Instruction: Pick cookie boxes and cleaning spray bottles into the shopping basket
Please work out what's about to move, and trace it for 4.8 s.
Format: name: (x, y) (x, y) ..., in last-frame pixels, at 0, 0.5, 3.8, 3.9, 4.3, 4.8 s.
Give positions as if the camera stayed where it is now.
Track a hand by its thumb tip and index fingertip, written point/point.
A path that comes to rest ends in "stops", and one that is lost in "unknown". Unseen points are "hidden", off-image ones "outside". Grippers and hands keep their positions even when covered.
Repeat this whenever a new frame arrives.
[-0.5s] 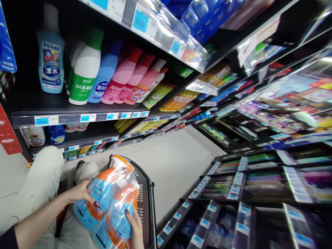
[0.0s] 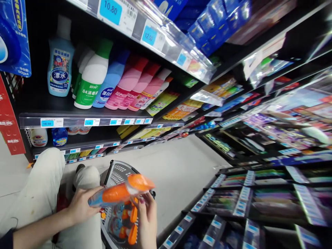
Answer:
blue and orange spray bottle twin pack: (119, 193) (127, 226) (114, 206) stops
blue and orange spray bottle twin pack: (79, 130) (79, 130) hidden hidden (90, 135) (107, 167)
left hand: (99, 208)/(105, 188) (103, 226)/(118, 224) (99, 188)/(99, 172) (99, 188)/(99, 172) (98, 189)/(99, 173) (88, 166)/(88, 164)
right hand: (140, 196)/(142, 189) (152, 222)/(148, 211) (95, 123)/(96, 123) (95, 124)/(96, 124) (101, 126)/(103, 127) (119, 165)/(119, 167)

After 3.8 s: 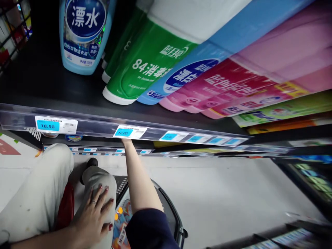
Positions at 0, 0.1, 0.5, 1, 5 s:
blue and orange spray bottle twin pack: hidden hidden (113, 147) (136, 230) hidden
left hand: (110, 223)/(115, 199) (110, 224)/(115, 200) (107, 226)/(113, 199) (99, 195)/(100, 184) (102, 237)/(116, 230)
right hand: (123, 121)/(124, 120) (122, 122)/(123, 121) (132, 129)/(134, 130) (154, 213)/(151, 209) unknown

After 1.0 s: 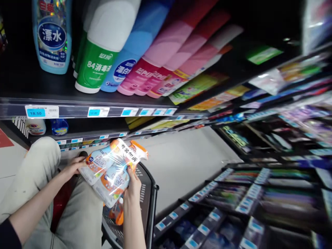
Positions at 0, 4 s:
left hand: (88, 164)/(89, 160) (92, 182)/(102, 181)

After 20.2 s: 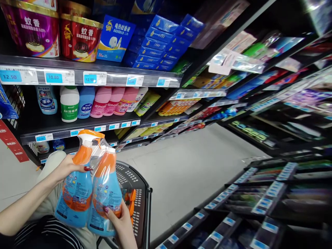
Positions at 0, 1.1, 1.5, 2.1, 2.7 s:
blue and orange spray bottle twin pack: (89, 185) (73, 181) (84, 194) (98, 189) (96, 193)

